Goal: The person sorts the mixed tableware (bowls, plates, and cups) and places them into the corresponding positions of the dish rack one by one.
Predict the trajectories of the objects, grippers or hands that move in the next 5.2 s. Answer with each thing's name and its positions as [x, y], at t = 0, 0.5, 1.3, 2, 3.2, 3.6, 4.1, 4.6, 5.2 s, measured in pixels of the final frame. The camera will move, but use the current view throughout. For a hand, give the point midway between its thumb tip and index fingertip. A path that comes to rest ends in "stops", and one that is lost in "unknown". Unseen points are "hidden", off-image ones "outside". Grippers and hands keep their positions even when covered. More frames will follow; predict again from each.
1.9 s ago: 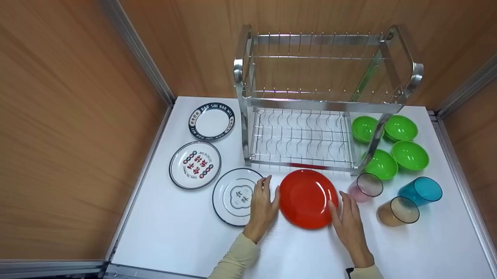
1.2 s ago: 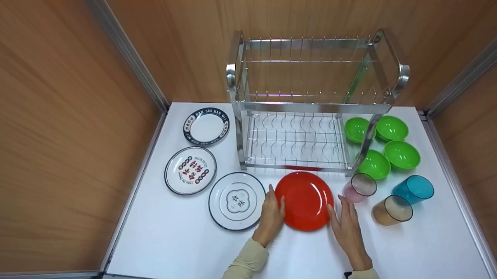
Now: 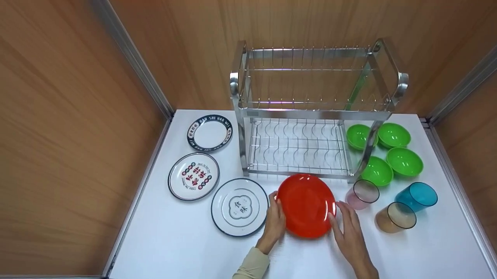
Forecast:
red plate: [306, 206] [308, 196] [315, 195] [327, 183] [352, 170] [367, 163] [396, 145] [404, 130] [406, 111]
left hand: [278, 195] [276, 184] [287, 180] [264, 166] [245, 144] [245, 147] stops
right hand: [329, 209] [310, 220] [320, 211] [327, 204] [351, 193] [364, 187] [388, 171] [395, 157] [396, 139]

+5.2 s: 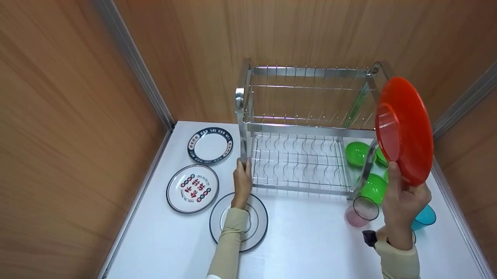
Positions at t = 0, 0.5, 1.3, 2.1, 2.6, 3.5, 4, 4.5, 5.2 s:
red plate: [405, 132] [408, 110] [400, 87] [386, 82] [383, 82] [381, 80] [373, 80] [367, 81] [367, 81]
left hand: [246, 162] [246, 163] [246, 162] [246, 163] [246, 163] [246, 163] [246, 164] [246, 164] [236, 179]
right hand: [395, 159] [398, 138] [390, 112] [384, 102] [381, 102] [378, 97] [370, 94] [363, 103] [365, 107]

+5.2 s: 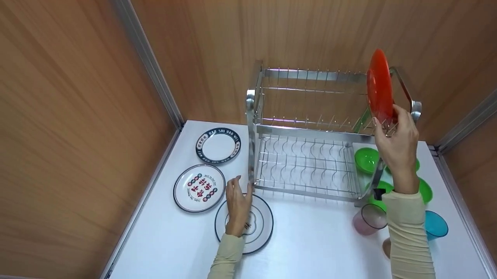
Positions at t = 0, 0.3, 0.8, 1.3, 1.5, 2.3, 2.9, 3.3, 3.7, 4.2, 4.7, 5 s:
white plate with thin dark rim and black characters: [245, 223] [245, 223] [245, 223] [245, 223] [245, 223] [244, 223] [247, 223] [250, 222] [257, 218] [267, 214] [273, 213] [275, 212]
left hand: [242, 180] [237, 187] [226, 201] [221, 210] [219, 213] [215, 221] [216, 218] [221, 216] [226, 211] [235, 204] [240, 201] [241, 199]
right hand: [378, 113] [382, 119] [380, 136] [369, 151] [364, 157] [336, 179] [323, 187] [319, 191] [307, 199] [293, 212] [283, 229] [278, 236]

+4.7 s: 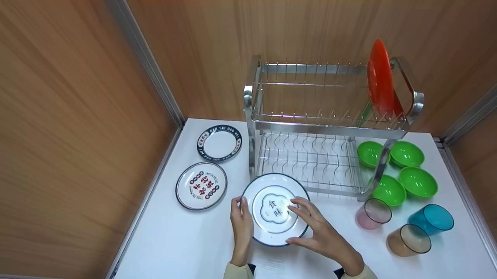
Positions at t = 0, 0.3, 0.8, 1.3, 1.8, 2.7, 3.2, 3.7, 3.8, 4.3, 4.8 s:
white plate with thin dark rim and black characters: [275, 209] [277, 209] [281, 208] [284, 207] [290, 202] [298, 193] [307, 184] [325, 174] [329, 171] [352, 158] [371, 145]
left hand: [241, 198] [242, 196] [244, 194] [246, 191] [251, 188] [244, 177] [244, 171] [245, 167] [246, 166] [252, 164] [255, 162]
right hand: [284, 225] [280, 233] [286, 223] [289, 223] [294, 219] [305, 211] [315, 204] [329, 198] [331, 196] [350, 180] [368, 172]

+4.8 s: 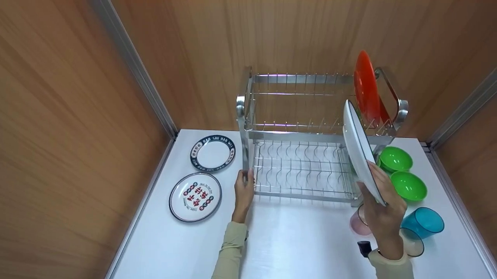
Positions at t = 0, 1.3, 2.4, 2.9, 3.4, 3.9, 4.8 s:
white plate with thin dark rim and black characters: [361, 151] [392, 125] [400, 100] [400, 96] [409, 92] [401, 93] [393, 87]
right hand: [360, 178] [390, 150] [404, 123] [404, 119] [411, 119] [405, 116] [400, 103]

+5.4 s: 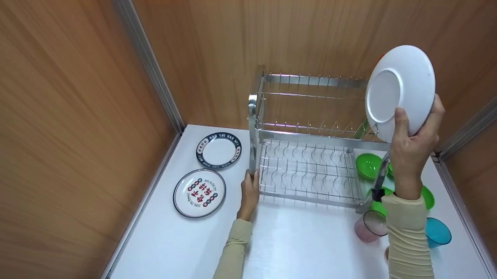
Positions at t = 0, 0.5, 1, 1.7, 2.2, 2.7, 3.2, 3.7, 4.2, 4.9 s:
white plate with thin dark rim and black characters: [400, 94] [390, 94] [387, 93] [376, 90] [368, 87] [368, 88] [370, 88] [371, 93] stops
left hand: [255, 173] [255, 173] [255, 173] [255, 174] [255, 174] [255, 174] [255, 173] [253, 176] [244, 180] [215, 188]
right hand: [409, 100] [398, 92] [396, 87] [382, 84] [373, 83] [370, 85] [370, 92] [377, 106] [385, 132] [370, 156]

